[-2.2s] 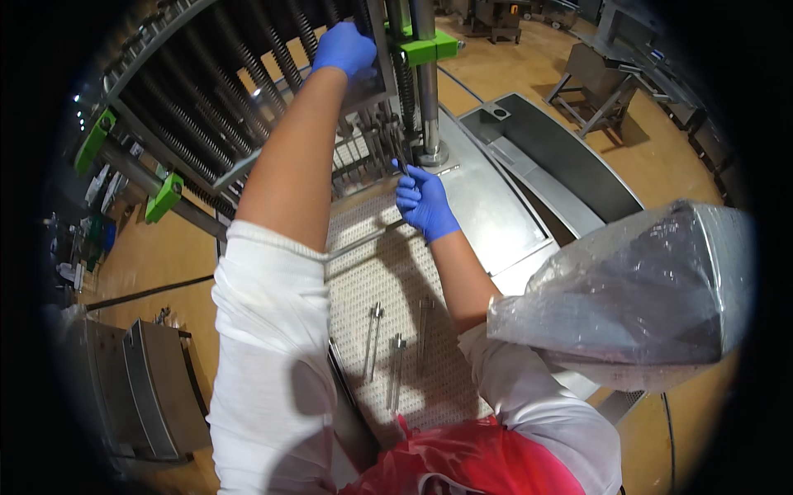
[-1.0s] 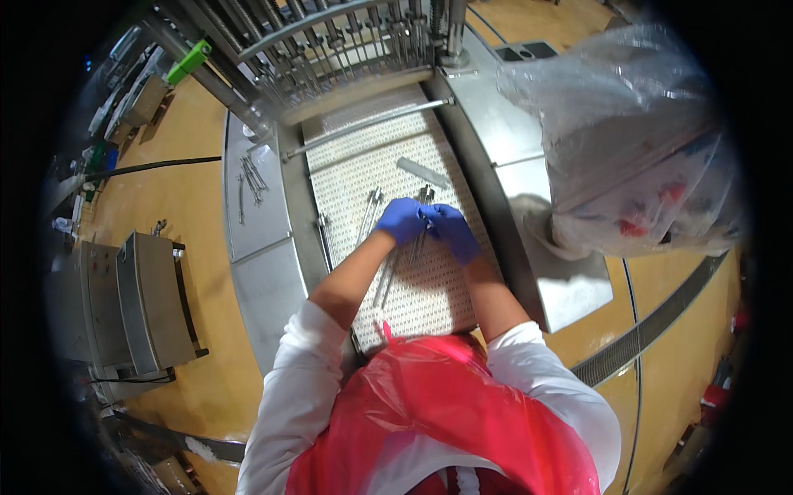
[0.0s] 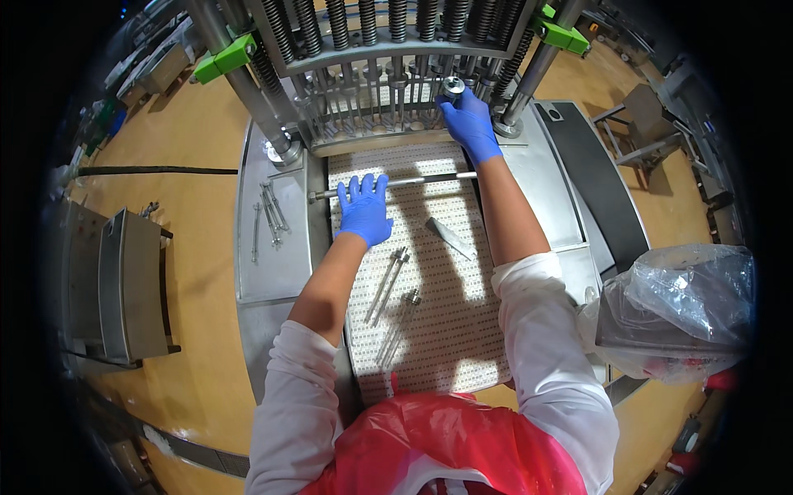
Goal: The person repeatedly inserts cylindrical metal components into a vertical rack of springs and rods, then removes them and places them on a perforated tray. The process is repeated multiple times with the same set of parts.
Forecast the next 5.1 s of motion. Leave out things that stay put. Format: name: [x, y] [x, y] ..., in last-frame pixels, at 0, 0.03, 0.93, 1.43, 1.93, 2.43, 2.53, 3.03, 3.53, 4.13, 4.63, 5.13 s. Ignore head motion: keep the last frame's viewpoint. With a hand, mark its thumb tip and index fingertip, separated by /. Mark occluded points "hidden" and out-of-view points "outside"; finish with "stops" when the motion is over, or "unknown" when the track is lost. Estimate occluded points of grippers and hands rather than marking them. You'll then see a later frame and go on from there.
metal needle cluster with cylindrical head: [455, 101] [453, 100] [438, 103] [437, 97] [441, 98] [443, 97] [446, 98] [442, 96] [441, 103] [435, 101] stops
left hand: [389, 220]/[380, 177] [389, 220]/[381, 176] [426, 119]/[424, 120] [428, 117]/[426, 119] [421, 118]/[422, 117] [422, 117]/[419, 117] [425, 117]/[422, 117] [422, 118]/[421, 119] [422, 119]/[421, 117] [432, 88]/[434, 93] [431, 91]/[436, 94] outside
right hand: [440, 101]/[450, 92] [439, 99]/[449, 91] [442, 105]/[440, 91] [440, 100]/[442, 92] [441, 104]/[444, 99] [442, 105]/[445, 95] [445, 103]/[447, 91] [443, 108]/[446, 94] [435, 90]/[447, 94] [433, 99]/[444, 86] [449, 99]/[442, 99] [445, 92]/[434, 90]

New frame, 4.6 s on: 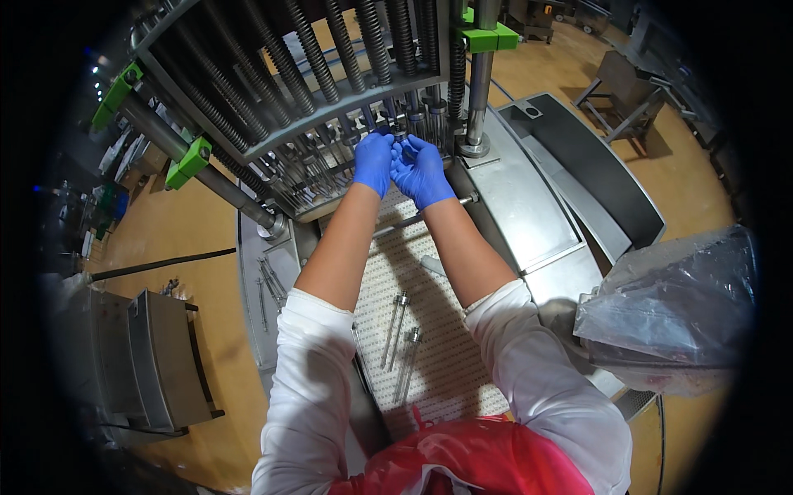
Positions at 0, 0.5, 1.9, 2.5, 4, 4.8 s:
flat metal strip tool: [436, 267] hidden hidden [441, 276] [407, 156] [460, 293]
metal needle cluster with cylindrical head: [398, 141] [395, 138] [396, 140] [415, 133] [415, 133] hidden
left hand: [389, 134]/[395, 136] [366, 45]/[355, 37] [379, 29]/[370, 24] [376, 22]/[368, 25] [379, 28]/[365, 24] [397, 322]/[389, 323]
right hand: [410, 137]/[403, 139] [403, 131]/[392, 133] [404, 129]/[394, 124] [452, 292]/[456, 279] [414, 159]/[403, 155] [472, 296]/[473, 287]

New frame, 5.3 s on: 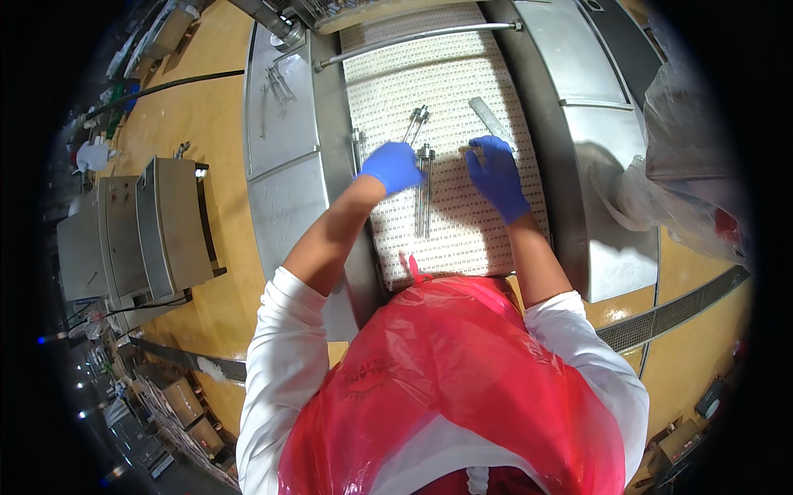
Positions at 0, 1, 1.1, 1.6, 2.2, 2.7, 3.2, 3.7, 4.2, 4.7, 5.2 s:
metal needle cluster with cylindrical head: [408, 139] [409, 147] [406, 151] [476, 21] outside outside outside [461, 43] [491, 149] [479, 148] [474, 155]
left hand: [423, 177]/[409, 171] [404, 150]/[397, 152] [401, 151]/[395, 153] [418, 38]/[412, 27] [390, 77]/[391, 49] [389, 76]/[395, 49] [395, 75]/[392, 46] [375, 68]/[378, 37] [370, 58]/[380, 29] stops
right hand: [471, 153]/[474, 144] [476, 162]/[477, 161] [478, 162]/[477, 164] [447, 14]/[461, 16] outside outside outside [442, 48]/[467, 38] [468, 161]/[492, 144] [461, 161]/[482, 147] [454, 172]/[475, 149]

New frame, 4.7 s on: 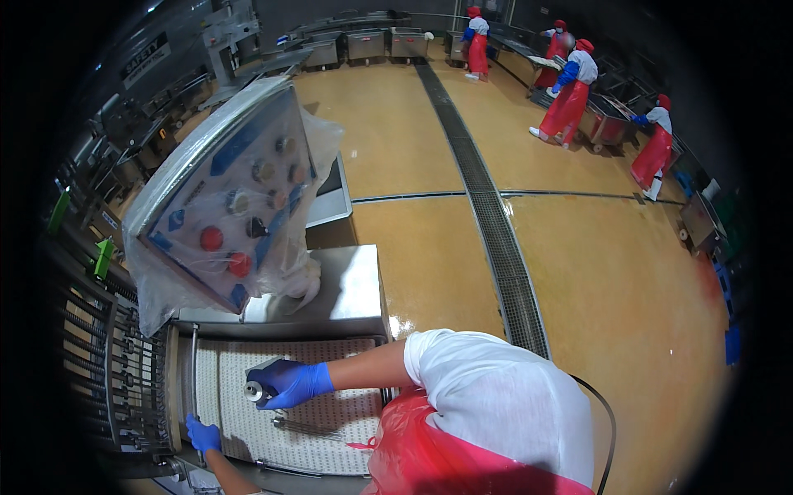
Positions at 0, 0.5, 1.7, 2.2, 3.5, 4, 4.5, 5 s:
metal needle cluster with cylindrical head: [260, 392] [262, 398] [300, 416] [380, 422] [411, 412] stops
right hand: [265, 407]/[258, 391] [267, 414]/[257, 396] [307, 430]/[296, 413] [384, 432]/[376, 418] [408, 423]/[406, 409] [409, 419]/[407, 405] [408, 422]/[401, 407] [410, 425]/[409, 412]

